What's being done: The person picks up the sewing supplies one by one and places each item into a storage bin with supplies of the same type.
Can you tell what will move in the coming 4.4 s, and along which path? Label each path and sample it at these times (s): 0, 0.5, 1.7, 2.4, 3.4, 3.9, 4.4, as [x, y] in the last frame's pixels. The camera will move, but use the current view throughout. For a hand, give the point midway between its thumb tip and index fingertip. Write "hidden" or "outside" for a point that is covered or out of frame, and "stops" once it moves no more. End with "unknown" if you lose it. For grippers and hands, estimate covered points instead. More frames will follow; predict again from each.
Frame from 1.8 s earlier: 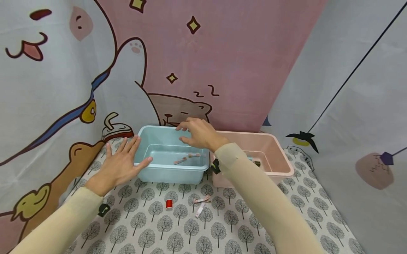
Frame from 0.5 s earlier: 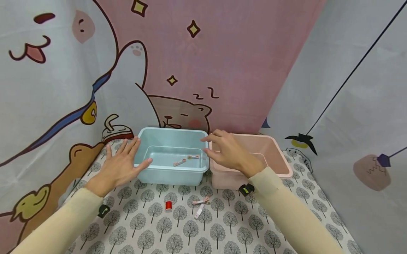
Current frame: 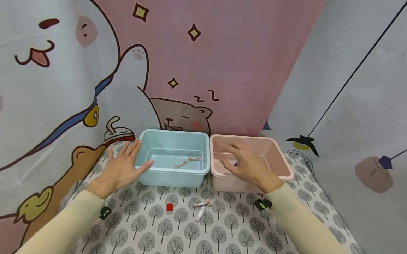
right hand: [225, 156] [242, 161] [276, 158] stops

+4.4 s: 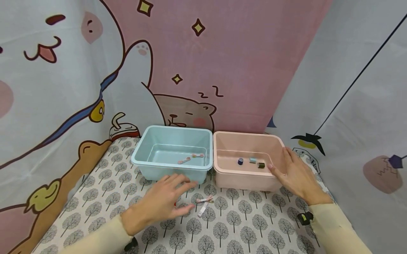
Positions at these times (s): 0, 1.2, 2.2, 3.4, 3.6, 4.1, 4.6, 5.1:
white-lilac ribbon bow: [202, 210] [202, 210] hidden [206, 206] [206, 205] [205, 201] [201, 187] [193, 168]
left hand: [201, 195] [213, 209] [214, 211] [213, 209] [213, 208] [216, 202] [212, 187] [204, 169]

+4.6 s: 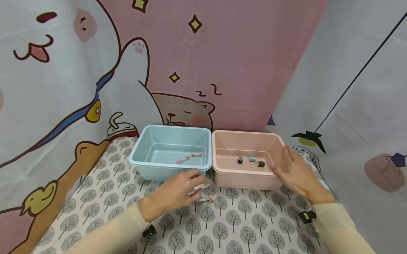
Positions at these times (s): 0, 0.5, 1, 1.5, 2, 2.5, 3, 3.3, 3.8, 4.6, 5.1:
white-lilac ribbon bow: [200, 188] [191, 169] [183, 153] [182, 139] [183, 130] [184, 128] [178, 154] stops
left hand: [211, 188] [202, 169] [194, 153] [192, 139] [192, 132] [193, 130] [192, 128] [193, 131] [200, 140] [205, 161] [206, 168]

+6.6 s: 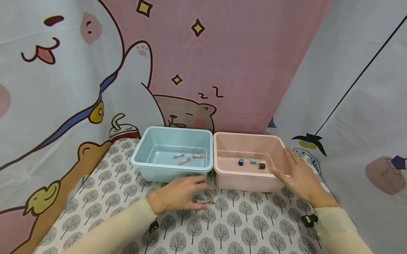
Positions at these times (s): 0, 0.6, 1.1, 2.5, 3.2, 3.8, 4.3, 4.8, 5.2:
pale pink ribbon bow: [206, 201] [206, 201] [207, 201] [205, 196] [205, 192] [203, 178] [196, 159] [188, 144] [183, 138]
left hand: [215, 199] [216, 202] [215, 202] [213, 198] [213, 195] [212, 180] [205, 161] [197, 146] [192, 139]

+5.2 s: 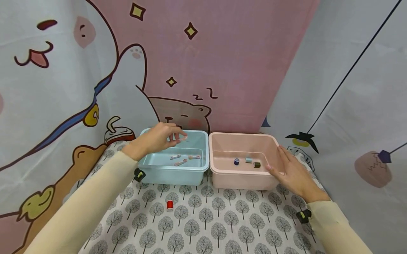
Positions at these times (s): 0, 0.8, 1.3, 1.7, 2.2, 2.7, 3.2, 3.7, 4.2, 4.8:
pale pink ribbon bow: [179, 139] [169, 131] [169, 163] stops
left hand: [187, 140] [176, 131] [177, 131] [180, 138] [183, 149] [186, 158] [188, 167] [188, 171] [186, 180] [184, 199]

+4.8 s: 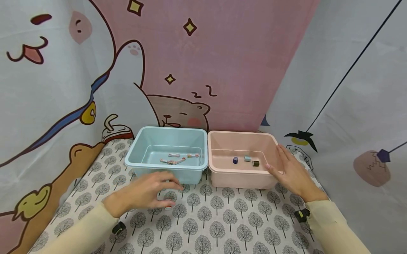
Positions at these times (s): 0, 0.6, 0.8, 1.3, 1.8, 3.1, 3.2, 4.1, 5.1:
red thread spool: [168, 204] [168, 204] [168, 204] [170, 204] [176, 201] [185, 189] [187, 188] [197, 172] [211, 147]
left hand: [182, 198] [173, 208] [173, 210] [177, 211] [183, 207] [196, 194] [197, 193] [207, 176] [220, 150]

